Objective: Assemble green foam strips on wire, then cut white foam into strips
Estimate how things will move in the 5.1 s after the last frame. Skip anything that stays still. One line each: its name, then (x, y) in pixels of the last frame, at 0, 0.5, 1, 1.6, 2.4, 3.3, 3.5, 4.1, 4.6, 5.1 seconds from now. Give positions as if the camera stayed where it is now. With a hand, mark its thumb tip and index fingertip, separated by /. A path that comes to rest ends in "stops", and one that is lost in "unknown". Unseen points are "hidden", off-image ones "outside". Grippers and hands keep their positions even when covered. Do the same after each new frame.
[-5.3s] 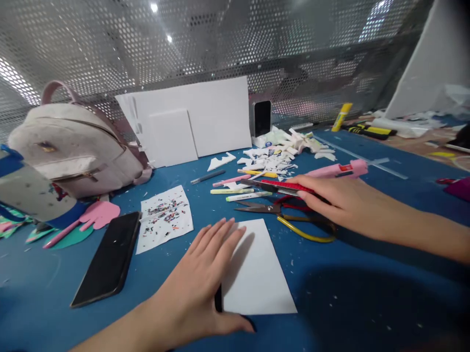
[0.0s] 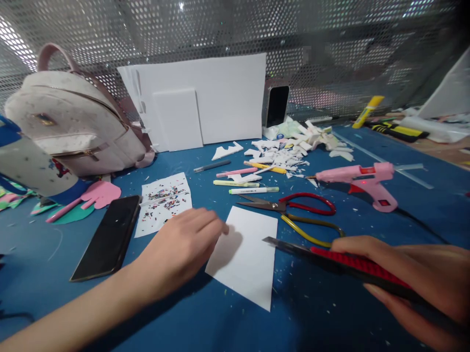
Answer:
red and black utility knife: hidden (261, 229) (252, 224) (250, 223) (281, 238) (342, 257) (357, 243) (325, 237) (317, 241) (266, 212)
small white foam sheet: (248, 254) (244, 253) (247, 248) (241, 245) (223, 225) stops
narrow white foam strip: hidden hidden (241, 283) (231, 287) (245, 280) (254, 265) (252, 264) (209, 261) (209, 257) (213, 257)
left hand: (223, 237)/(230, 241) (221, 281)/(235, 272) (228, 270)/(229, 267) (202, 281)/(215, 289) (225, 282)/(230, 277) (237, 277)/(227, 280) (239, 283)/(226, 281) (181, 246)/(188, 248) (186, 241)/(198, 230) (194, 277)/(213, 266)

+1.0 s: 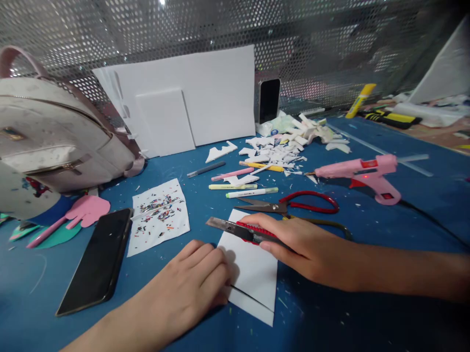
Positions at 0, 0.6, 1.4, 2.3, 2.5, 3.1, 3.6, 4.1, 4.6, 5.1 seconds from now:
red and black utility knife: (253, 234) (251, 232) (286, 249) (358, 273) (374, 256) (336, 249) (328, 254) (267, 220) (256, 234) (285, 261)
small white foam sheet: (250, 260) (243, 257) (223, 234) (223, 234) (223, 234) (223, 234) (223, 234) (224, 235) (212, 244) (221, 267)
narrow white foam strip: (246, 302) (235, 313) (251, 301) (259, 280) (256, 278) (210, 278) (210, 273) (214, 275) (193, 281) (195, 312)
left hand: (231, 288)/(232, 284) (202, 311)/(218, 316) (228, 307)/(233, 298) (241, 295)/(231, 300) (244, 302)/(230, 301) (177, 264)/(186, 265) (183, 258)/(195, 244) (193, 301)/(214, 285) (175, 318)/(197, 283) (188, 311)/(206, 299)
right hand: (263, 242)/(239, 221) (260, 241)/(240, 220) (274, 296)/(260, 249) (333, 278)/(303, 233) (327, 278)/(329, 257) (297, 271)/(305, 264) (296, 280)/(305, 276) (251, 234)/(240, 217) (244, 247)/(233, 232) (277, 266)/(258, 258)

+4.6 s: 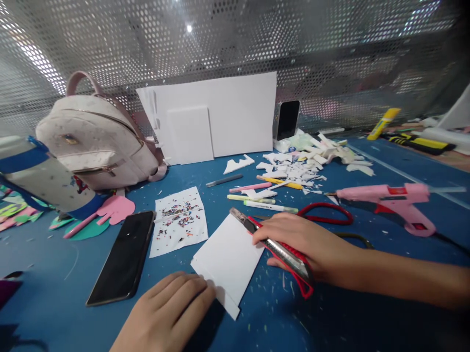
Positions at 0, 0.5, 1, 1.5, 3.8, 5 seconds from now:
red and black utility knife: (278, 250) (309, 282) (291, 231) (282, 218) hidden (298, 307)
small white foam sheet: (231, 255) (239, 280) (241, 276) (253, 286) (281, 276) (283, 272)
narrow white foam strip: (216, 290) (218, 321) (216, 317) (217, 319) (260, 293) (260, 295)
left hand: (203, 323)/(218, 293) (213, 319)/(227, 311) (209, 312)/(243, 299) (220, 328)/(250, 315) (239, 317)/(269, 309) (243, 347)/(263, 287)
right hand: (265, 263)/(254, 246) (300, 287)/(279, 276) (279, 238)/(274, 232) (271, 224)/(264, 215) unknown

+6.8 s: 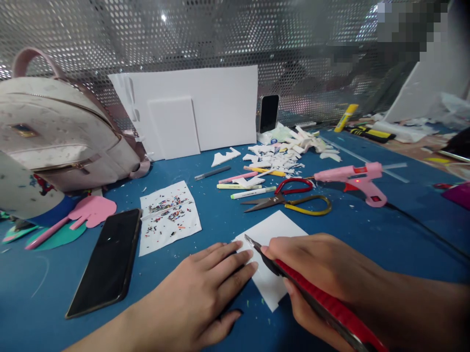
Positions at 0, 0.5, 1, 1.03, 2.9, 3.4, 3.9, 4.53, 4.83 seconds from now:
red and black utility knife: (308, 291) (314, 300) (317, 305) (318, 306) (330, 328) outside (365, 332) (384, 302) (392, 289)
small white foam sheet: (273, 250) (275, 250) (276, 251) (276, 251) (280, 253) (283, 256) (285, 257) (284, 257) (281, 254)
left hand: (238, 314)/(259, 267) (237, 313)/(259, 270) (237, 315)/(259, 271) (237, 314)/(259, 271) (245, 279)/(258, 269) (243, 278)/(259, 268) (242, 278)/(260, 271) (239, 277)/(259, 268) (245, 274)/(257, 265)
right hand: (305, 289)/(298, 293) (303, 290)/(306, 302) unknown

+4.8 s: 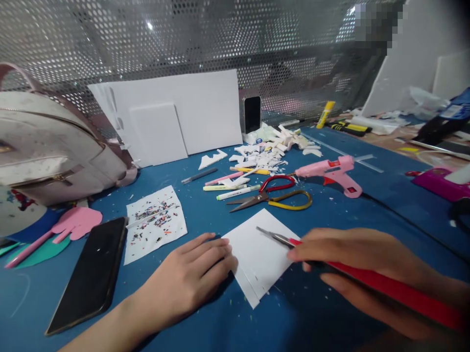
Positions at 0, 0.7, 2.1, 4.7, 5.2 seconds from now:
red and black utility knife: (352, 273) (270, 242) (281, 257) (325, 315) hidden
narrow white foam strip: (238, 275) (234, 255) (242, 276) (249, 285) (250, 285)
left hand: (226, 272)/(238, 262) (228, 250)/(239, 249) (231, 276)/(247, 261) (240, 276)/(245, 265) (238, 276)/(247, 263)
right hand: (312, 265)/(286, 253) (266, 267)/(243, 233) (256, 255)/(263, 257) (320, 342)/(327, 339) unknown

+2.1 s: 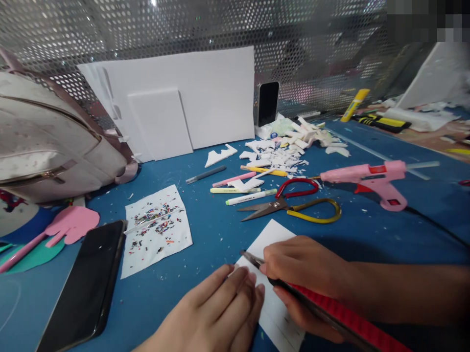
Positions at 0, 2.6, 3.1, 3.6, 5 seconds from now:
red and black utility knife: (316, 301) outside hidden hidden (342, 294)
small white foam sheet: (275, 279) (288, 288) (287, 287) (285, 282) (283, 276)
narrow white foam strip: (261, 315) (271, 332) (272, 333) (273, 329) (266, 315)
left hand: (248, 317)/(265, 292) (260, 321)/(263, 298) (258, 322)/(266, 295) (262, 332)/(278, 296) (259, 308)/(275, 277)
right hand: (279, 289)/(290, 297) outside unknown

